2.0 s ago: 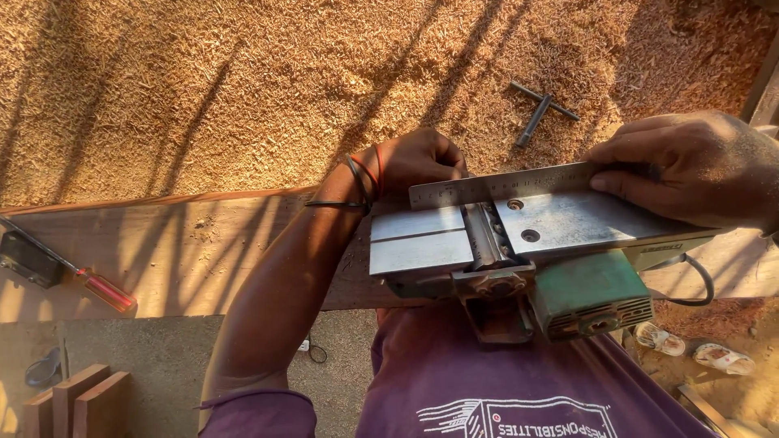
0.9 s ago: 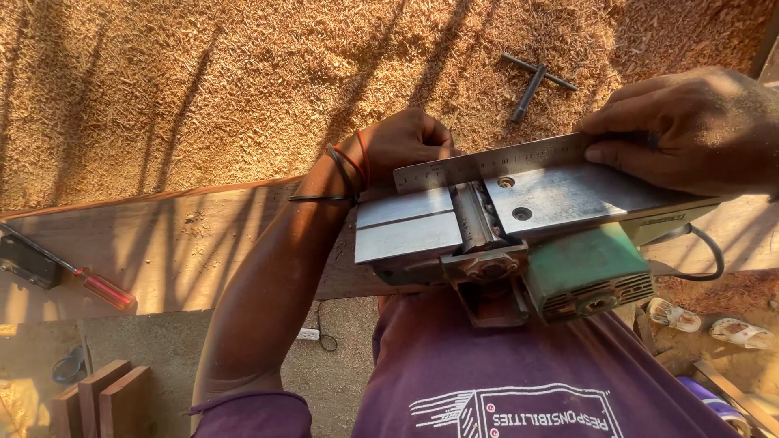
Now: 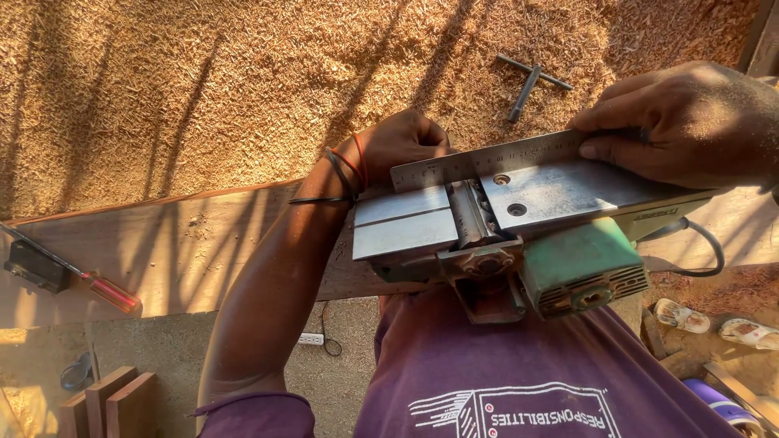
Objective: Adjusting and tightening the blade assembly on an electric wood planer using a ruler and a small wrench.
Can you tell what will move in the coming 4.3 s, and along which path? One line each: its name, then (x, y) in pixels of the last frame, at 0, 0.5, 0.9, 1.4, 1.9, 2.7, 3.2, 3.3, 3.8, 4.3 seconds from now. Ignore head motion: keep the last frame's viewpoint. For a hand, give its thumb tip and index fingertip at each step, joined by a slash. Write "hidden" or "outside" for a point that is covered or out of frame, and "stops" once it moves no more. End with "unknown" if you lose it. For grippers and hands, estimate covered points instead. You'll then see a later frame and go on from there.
steel try square ruler: (519, 155) (520, 153) (519, 152) (517, 153) (516, 151) (532, 195) stops
left hand: (447, 154)/(436, 164) (446, 154)/(441, 160) (444, 153)/(441, 158) (446, 155)/(434, 166) (445, 155)/(429, 162) (460, 162)/(427, 179) stops
right hand: (592, 155)/(575, 133) (594, 156)/(576, 135) (588, 154)/(571, 136) (587, 155)/(571, 133) (587, 155)/(572, 131) (623, 187)/(611, 170) stops

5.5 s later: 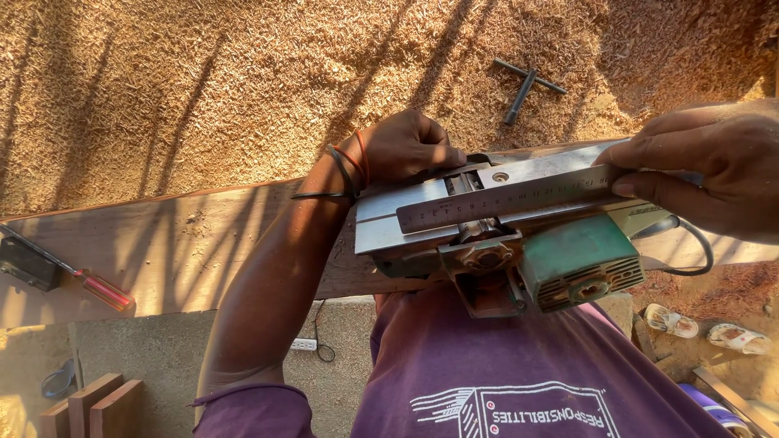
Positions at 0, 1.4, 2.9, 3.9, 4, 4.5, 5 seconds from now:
steel try square ruler: (533, 193) outside (509, 8) stops
T-handle socket wrench: (525, 88) (525, 88) (522, 176) (492, 152) (488, 149) (488, 154) (495, 162)
left hand: (465, 158)/(440, 176) (459, 156)/(435, 174) (454, 156)/(430, 177) (453, 168)/(437, 191) (453, 167)/(437, 193) (455, 191)/(466, 199) (458, 180)/(475, 188)
right hand: (627, 187)/(609, 168) (519, 62)/(550, 49) (525, 161)/(497, 169) (479, 144)/(451, 164) (471, 136)/(450, 161) (473, 141)/(453, 158) (481, 152)/(458, 167)

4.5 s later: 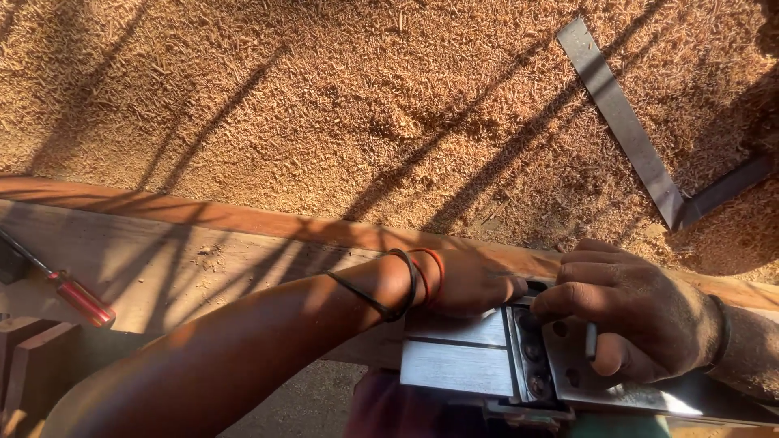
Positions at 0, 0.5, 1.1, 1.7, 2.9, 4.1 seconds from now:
T-handle socket wrench: (588, 333) (589, 339) (587, 340) (585, 341) (623, 413) (588, 384)
left hand: (504, 296)/(505, 296) (516, 295)/(520, 292) (514, 297)/(513, 297) (520, 297)/(505, 290) (527, 286)/(538, 286) (526, 289)/(527, 291)
right hand: (606, 359)/(544, 313) (608, 371)/(543, 318) (602, 375)/(540, 320) (589, 371)/(536, 320) outside/(568, 386) (607, 386)/(582, 359)

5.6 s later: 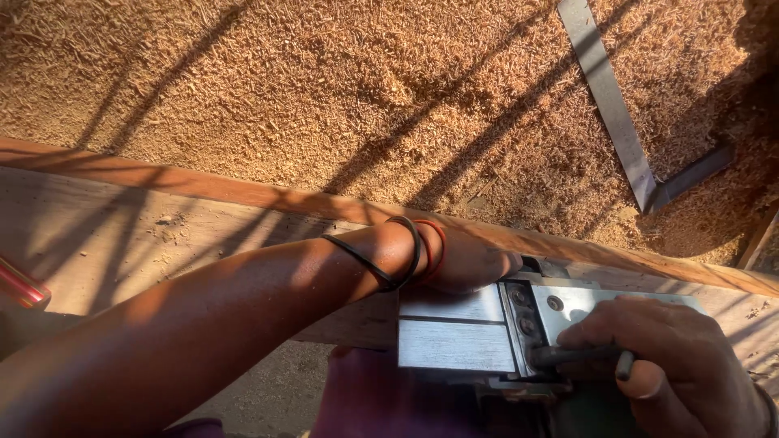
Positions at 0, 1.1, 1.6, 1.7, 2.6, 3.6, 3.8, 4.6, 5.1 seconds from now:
T-handle socket wrench: (590, 358) (577, 302) (591, 308) (562, 288) (555, 303) (593, 321) (587, 312) (567, 333) (580, 319)
left hand: (515, 261)/(508, 264) (493, 259)/(502, 259) (481, 256)/(512, 267) (487, 256)/(522, 266) (538, 263)/(547, 255) (601, 333)/(614, 318) (587, 295)/(606, 289) (585, 363)/(592, 346) (549, 290)/(560, 289)
right hand: (635, 356)/(586, 327) (569, 265)/(574, 187) (615, 341)/(556, 273) (584, 314)/(554, 278) (571, 314)/(605, 330) (567, 327)/(560, 281) (576, 315)/(572, 244) (557, 331)/(559, 303) (626, 289)/(626, 252)

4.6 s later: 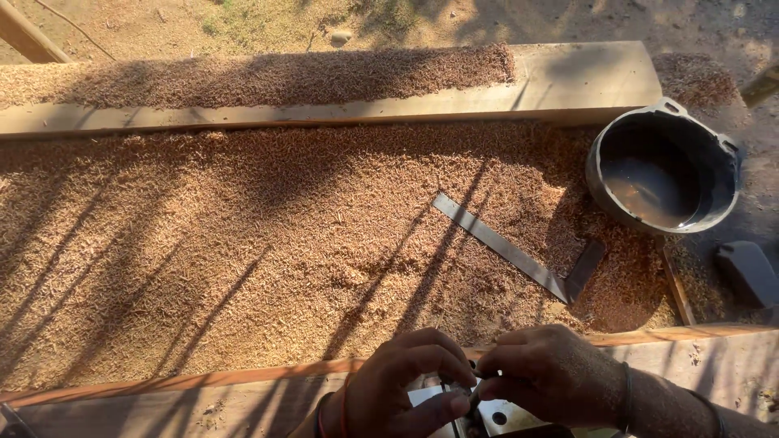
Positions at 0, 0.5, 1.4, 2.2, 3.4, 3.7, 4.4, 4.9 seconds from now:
T-handle socket wrench: (473, 392) (491, 382) (483, 402) (460, 403) (516, 400) (508, 396) (483, 390) (482, 390)
left hand: (462, 396)/(467, 385) (458, 368)/(468, 365) (431, 358)/(422, 367) (452, 358)/(448, 381) (451, 369)/(467, 378) (453, 364)/(463, 371) (462, 361)/(474, 368) (463, 366)/(476, 369)
right hand: (487, 402)/(483, 380) (507, 348)/(480, 321) (488, 416)/(485, 374) (466, 419)/(469, 382) (467, 405)/(489, 381) (458, 395)/(477, 381) (466, 419)/(473, 381) (488, 433)/(480, 385)

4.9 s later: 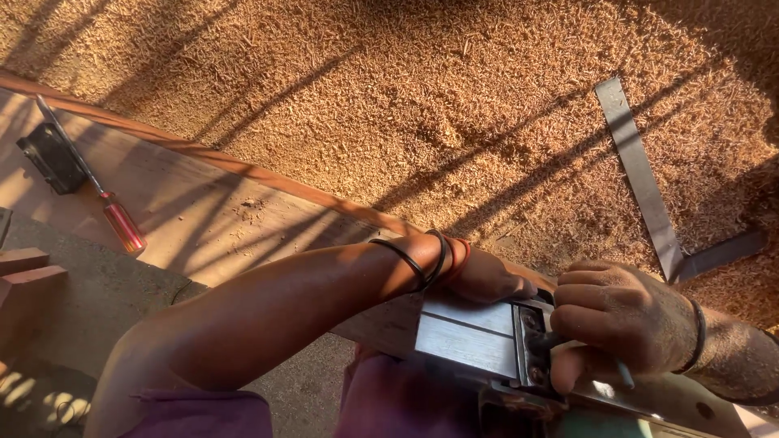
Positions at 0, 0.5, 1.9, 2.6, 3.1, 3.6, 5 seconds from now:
T-handle socket wrench: (584, 348) (589, 350) (603, 368) (608, 371) (599, 374) (599, 309) (583, 332)
left hand: (533, 293)/(534, 297) (517, 298)/(522, 307) (498, 302)/(503, 311) (504, 310)/(510, 321) (509, 301)/(509, 313) (517, 295)/(526, 303) (495, 305)/(509, 313)
right hand: (571, 391)/(580, 340) (637, 390)/(570, 349) (609, 403)/(539, 340) (572, 376)/(538, 336) (565, 382)/(546, 343) (621, 346)/(558, 297) (577, 335)/(543, 303)

